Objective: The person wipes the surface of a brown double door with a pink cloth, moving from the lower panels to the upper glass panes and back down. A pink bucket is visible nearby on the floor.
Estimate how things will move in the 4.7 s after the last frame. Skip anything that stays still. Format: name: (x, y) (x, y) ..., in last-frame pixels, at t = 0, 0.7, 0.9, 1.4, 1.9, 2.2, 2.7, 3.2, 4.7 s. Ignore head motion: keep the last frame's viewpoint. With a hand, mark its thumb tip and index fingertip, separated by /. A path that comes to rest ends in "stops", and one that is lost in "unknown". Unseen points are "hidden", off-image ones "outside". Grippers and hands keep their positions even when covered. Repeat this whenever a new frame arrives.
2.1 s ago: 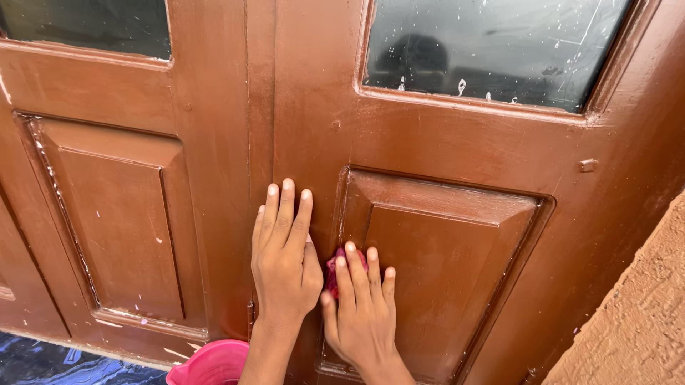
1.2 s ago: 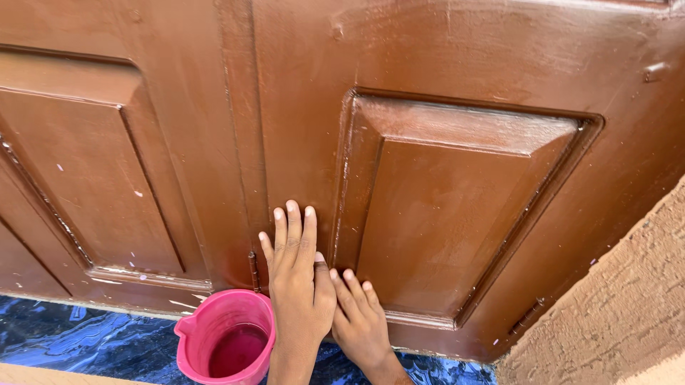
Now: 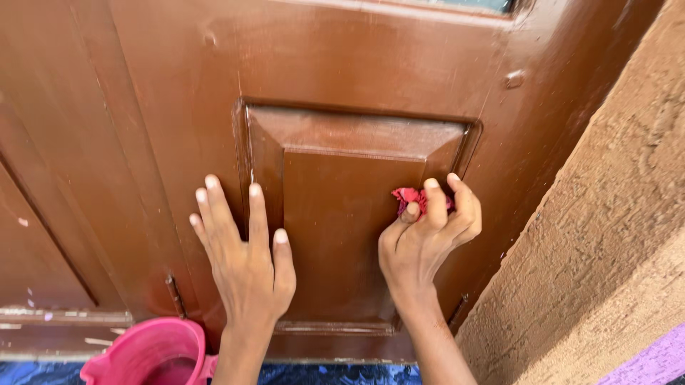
pink cloth: (420, 202) (460, 196) (457, 216) (446, 290) (434, 312) (381, 340) (297, 349) (242, 331) (540, 65)
left hand: (279, 234)/(254, 190) (304, 224)/(291, 178) (309, 232)/(293, 189) (308, 284)/(285, 249) (275, 347)/(273, 315) (250, 341)/(241, 307) (224, 343)/(222, 308) (192, 313)/(180, 274) (210, 68)/outside
right hand: (419, 202)/(431, 188) (450, 200)/(450, 186) (447, 208)/(456, 192) (427, 291)/(447, 272) (412, 311)/(445, 301) (360, 339)/(391, 329) (276, 351)/(314, 345) (206, 353)/(227, 321) (504, 66)/(530, 33)

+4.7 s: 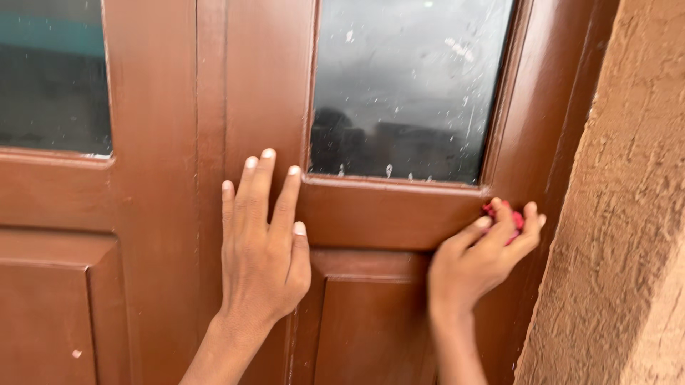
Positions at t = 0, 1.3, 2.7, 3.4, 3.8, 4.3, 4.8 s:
pink cloth: (505, 218) outside outside outside outside (223, 20) (229, 67)
left hand: (295, 227)/(289, 174) outside outside outside outside outside (136, 4)/outside
right hand: (483, 218)/(494, 199) outside outside outside outside (237, 24)/outside (219, 73)/(221, 67)

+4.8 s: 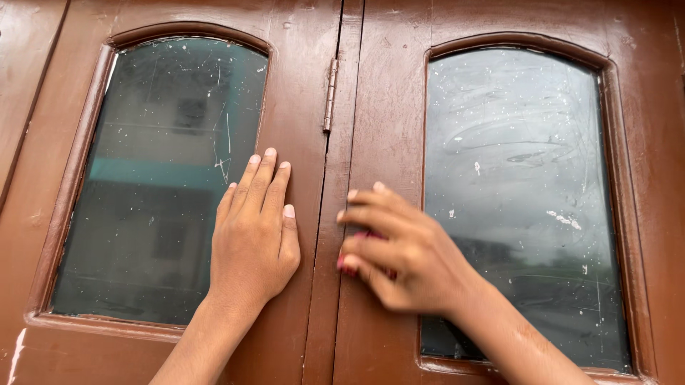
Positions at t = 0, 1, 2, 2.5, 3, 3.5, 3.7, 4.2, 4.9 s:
pink cloth: (359, 257) outside outside outside outside outside outside outside outside
left hand: (282, 206)/(281, 164) (322, 318)/(304, 261) outside outside outside outside outside outside outside
right hand: (349, 263)/(351, 257) outside outside outside outside outside outside outside outside

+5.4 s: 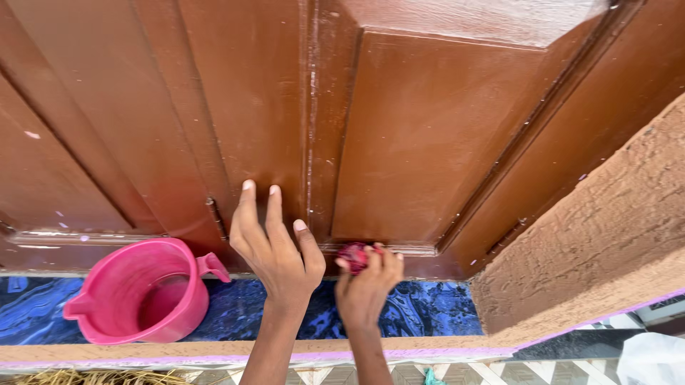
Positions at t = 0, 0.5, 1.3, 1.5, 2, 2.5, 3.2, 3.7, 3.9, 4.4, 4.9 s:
pink cloth: (358, 257) (343, 263) (369, 274) (400, 274) (314, 272) (241, 207) outside outside outside hidden outside
left hand: (297, 223)/(273, 191) (311, 226)/(283, 195) (301, 269)/(280, 246) (296, 267)/(277, 243) (241, 238)/(246, 208) (114, 135)/(49, 53) outside unknown
right hand: (345, 259)/(371, 249) (338, 265)/(362, 255) (358, 275)/(375, 271) (390, 272)/(402, 269) (303, 271)/(324, 263) (232, 200)/(220, 182) outside outside unknown

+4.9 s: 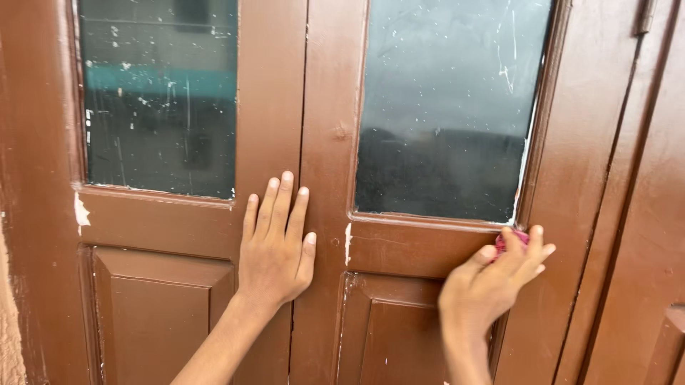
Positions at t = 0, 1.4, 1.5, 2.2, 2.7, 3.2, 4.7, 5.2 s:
pink cloth: (511, 243) (300, 187) (269, 188) (224, 118) outside hidden outside outside
left hand: (307, 235)/(299, 187) (249, 214)/(237, 167) (219, 201)/(219, 162) (105, 117)/(76, 60) outside outside outside outside
right hand: (490, 246)/(502, 227) (300, 202)/(300, 174) (262, 217)/(259, 187) (220, 133)/(214, 99) outside outside outside outside

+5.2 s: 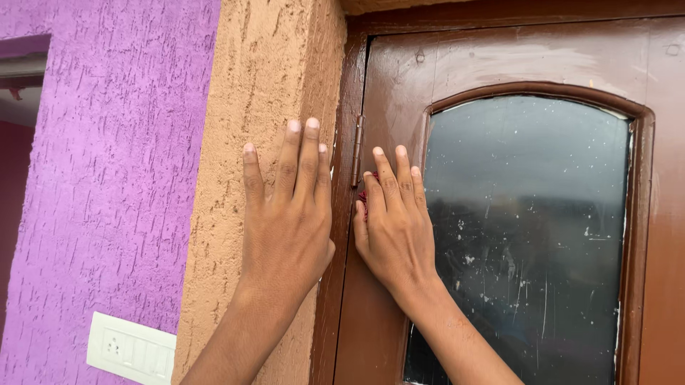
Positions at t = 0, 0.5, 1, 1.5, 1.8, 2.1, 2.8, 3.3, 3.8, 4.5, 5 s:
pink cloth: (367, 190) (424, 308) outside outside outside outside outside outside outside outside outside
left hand: (307, 212)/(317, 149) (308, 271)/(321, 217) (366, 380)/(363, 320) outside outside outside outside outside outside outside outside
right hand: (363, 206)/(370, 178) (351, 298)/(351, 260) outside outside outside outside outside outside outside outside outside

